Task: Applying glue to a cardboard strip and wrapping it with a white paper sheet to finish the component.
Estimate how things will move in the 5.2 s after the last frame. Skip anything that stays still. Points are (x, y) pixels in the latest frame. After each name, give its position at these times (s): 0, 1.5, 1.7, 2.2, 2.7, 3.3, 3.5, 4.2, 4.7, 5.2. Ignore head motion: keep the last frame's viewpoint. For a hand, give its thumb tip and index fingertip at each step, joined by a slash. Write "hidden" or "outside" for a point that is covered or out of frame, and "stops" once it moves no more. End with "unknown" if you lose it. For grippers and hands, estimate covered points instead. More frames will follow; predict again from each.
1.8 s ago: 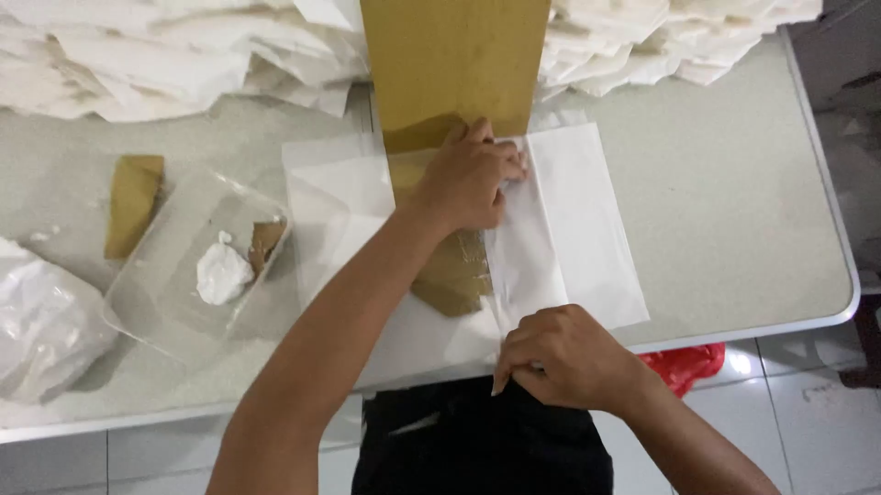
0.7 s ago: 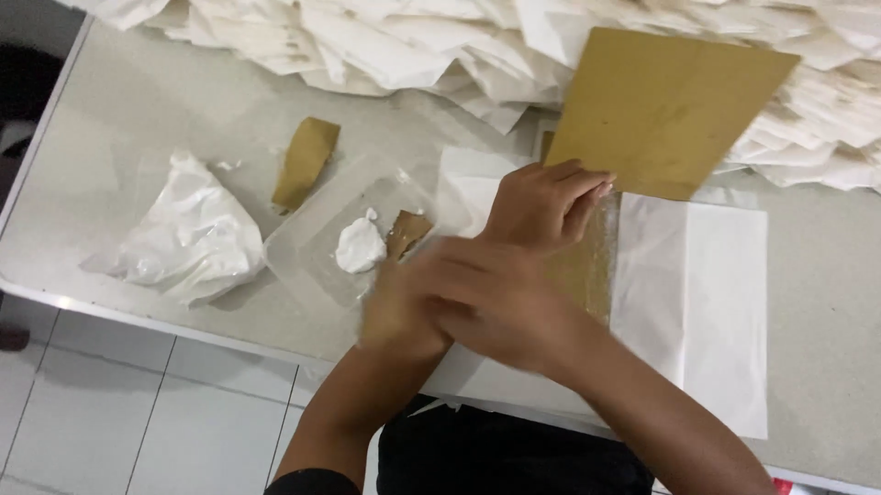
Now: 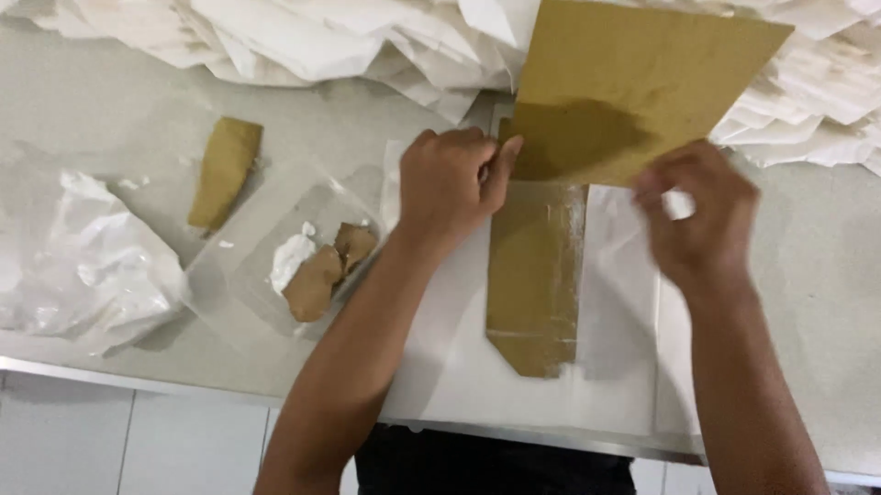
white paper sheet: (592, 302) (598, 312) (596, 312) (597, 316) stops
left hand: (518, 145)/(485, 184) (457, 195)/(457, 192) (461, 191)/(461, 190) (467, 180)/(456, 186) (441, 195)/(439, 174) (562, 206)/(563, 187) (589, 205)/(591, 195) (583, 199)/(578, 196) (583, 210)/(582, 204) (593, 201)/(594, 204)
right hand: (630, 176)/(642, 195) (652, 183)/(656, 183) (645, 181)/(651, 177) (638, 192)/(645, 181) (632, 203)/(638, 184) (629, 201)/(634, 189) stops

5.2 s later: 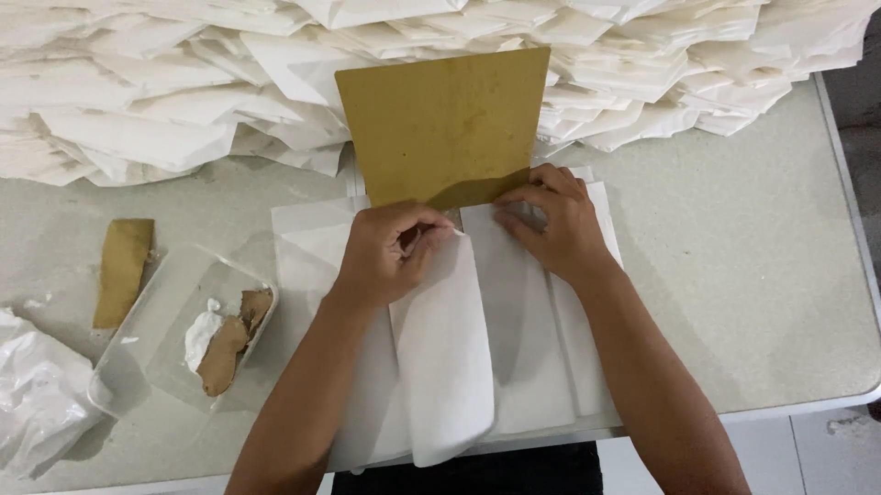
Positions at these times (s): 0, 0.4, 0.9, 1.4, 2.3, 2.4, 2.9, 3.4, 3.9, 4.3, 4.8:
left hand: (446, 224)/(449, 225) (464, 211)/(457, 214) (396, 193)/(406, 203) (464, 210)/(463, 214) (419, 194)/(429, 204) (428, 197)/(436, 204) (458, 206)/(460, 205) (424, 194)/(431, 204) (419, 195)/(426, 203) stops
right hand: (499, 211)/(500, 204) (493, 212)/(501, 202) (501, 204)/(508, 204) (497, 200)/(506, 201) (494, 226)/(505, 206) (492, 229)/(505, 209) (492, 222)/(505, 203) (515, 304)/(508, 250) (512, 306)/(511, 271) (506, 416)/(502, 395) (501, 424)/(497, 417)

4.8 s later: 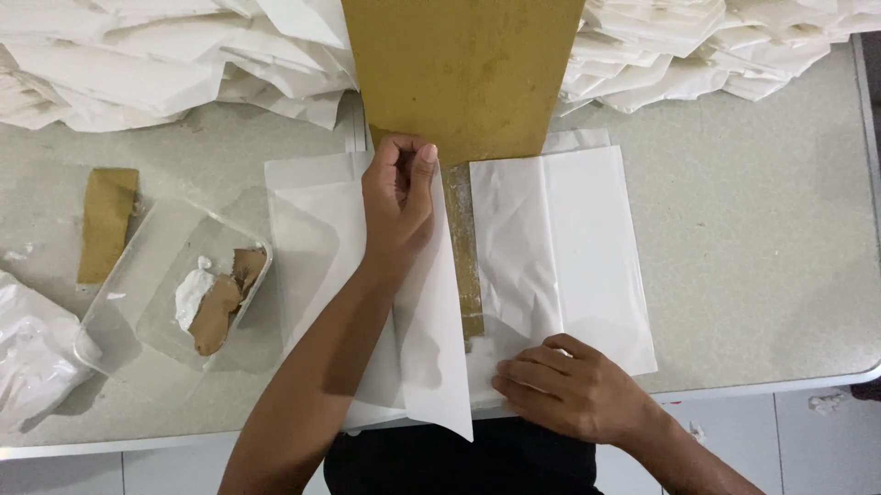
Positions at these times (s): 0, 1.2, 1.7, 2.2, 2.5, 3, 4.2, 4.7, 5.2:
white paper sheet: (489, 289) (530, 286) (529, 289) (495, 291) (481, 290) stops
left hand: (429, 148)/(430, 161) (421, 146)/(425, 160) (416, 149)/(425, 158) (417, 152)/(426, 161) (442, 154)/(446, 160) (452, 159)/(461, 153) (451, 173)/(468, 169) stops
right hand: (505, 391)/(501, 385) (562, 386)/(553, 392) (578, 198)/(575, 164) (530, 189)/(534, 153) (519, 185)/(529, 159) (514, 188)/(525, 174) (500, 206)/(516, 187) (522, 285)/(512, 248) (501, 384)/(505, 300)

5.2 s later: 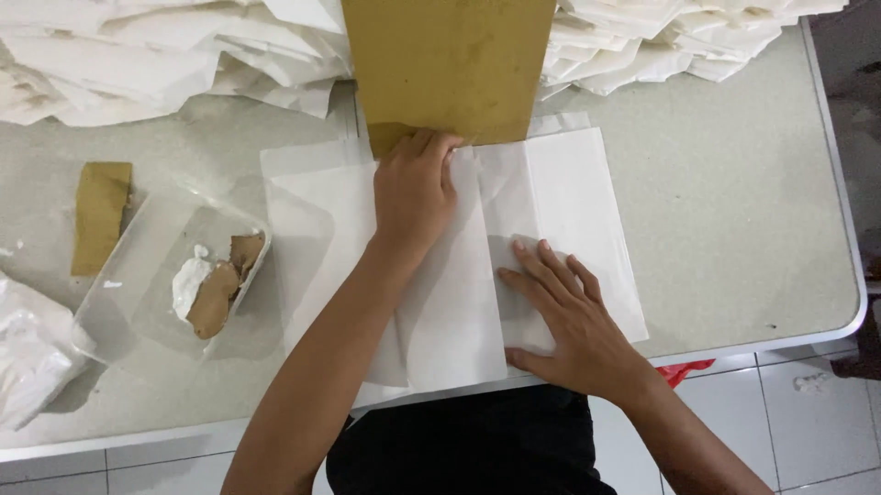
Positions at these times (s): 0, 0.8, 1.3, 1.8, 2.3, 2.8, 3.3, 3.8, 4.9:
olive cardboard folding template: (447, 69) (447, 69) (447, 69) (447, 69) (447, 69) (447, 69) (447, 69) (455, 59) (464, 181)
white paper sheet: (475, 268) (474, 275) (469, 263) (472, 247) (465, 235) (480, 242) (468, 245) (472, 242) (474, 316)
left hand: (444, 151)/(456, 144) (451, 198)/(473, 171) (461, 322)/(470, 324) (453, 212)/(469, 180) (496, 345)/(492, 282) (490, 241)/(482, 179) (437, 245)/(421, 198) (461, 207)/(480, 169) (411, 166)/(405, 137)
right hand: (500, 356)/(499, 274) (496, 364)/(498, 277) (541, 279)/(511, 251) (509, 165)/(512, 169) (510, 156)/(511, 174) (504, 160)/(506, 168) (504, 159)/(511, 162) (534, 107)/(541, 59) (525, 127)/(544, 108)

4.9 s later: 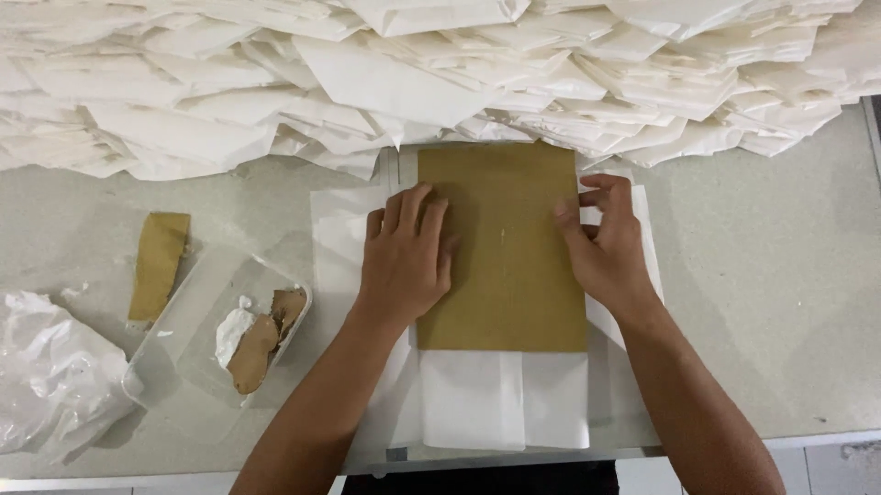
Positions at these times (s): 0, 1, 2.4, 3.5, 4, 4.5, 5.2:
olive cardboard folding template: (500, 247) (472, 266) (495, 373) (491, 376) stops
white paper sheet: (504, 392) (618, 354) (490, 235) (477, 228) (462, 232) (472, 239) (457, 251)
left hand: (449, 234)/(445, 206) (386, 247)/(422, 250) (389, 187)/(376, 190) (522, 367)/(526, 306) (538, 368)/(513, 318) (533, 361)/(530, 305) (520, 358)/(526, 309)
right hand: (565, 205)/(585, 186) (514, 199)/(520, 190) (410, 458)/(405, 422) (559, 221)/(548, 209) (476, 203)/(468, 176) (452, 216)/(472, 206) (408, 250)/(459, 236)

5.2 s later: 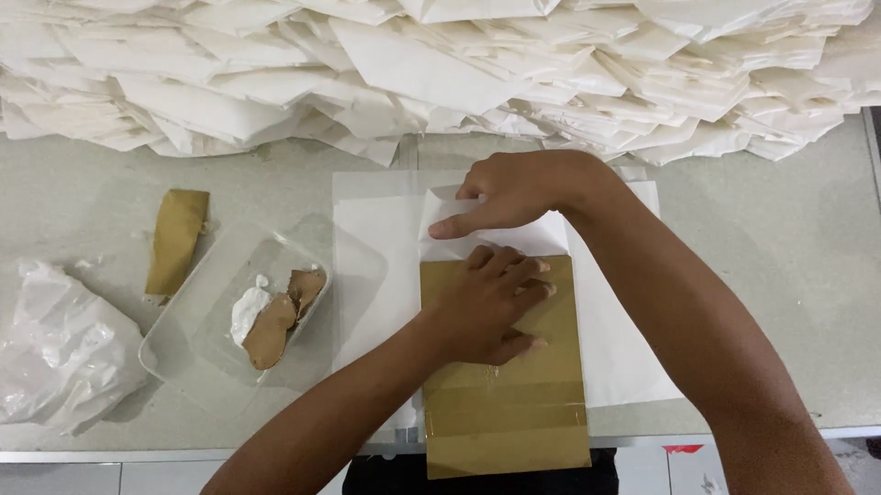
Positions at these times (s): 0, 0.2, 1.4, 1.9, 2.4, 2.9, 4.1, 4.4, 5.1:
olive cardboard folding template: (504, 367) (504, 367) (506, 367) (507, 349) (511, 350) (519, 359) (522, 355) (523, 357) (521, 363)
white paper sheet: (475, 237) (479, 237) (488, 227) (502, 228) (503, 232) (502, 245) (514, 249) (508, 254) (518, 247)
left hand: (532, 343)/(540, 296) (539, 342)/(538, 295) (436, 262)/(434, 261) (442, 241)/(443, 245) (457, 253)/(470, 258) (444, 297)/(477, 303) (512, 320)/(526, 235) (525, 298)/(517, 226) (503, 286)/(531, 251)
right hand: (431, 231)/(476, 223) (416, 240)/(477, 229) (492, 304)/(481, 251) (556, 248)/(560, 230) (555, 246)/(540, 251) (565, 261)/(538, 267) (576, 233)/(575, 208) (517, 290)/(535, 252) (342, 323)/(346, 292)

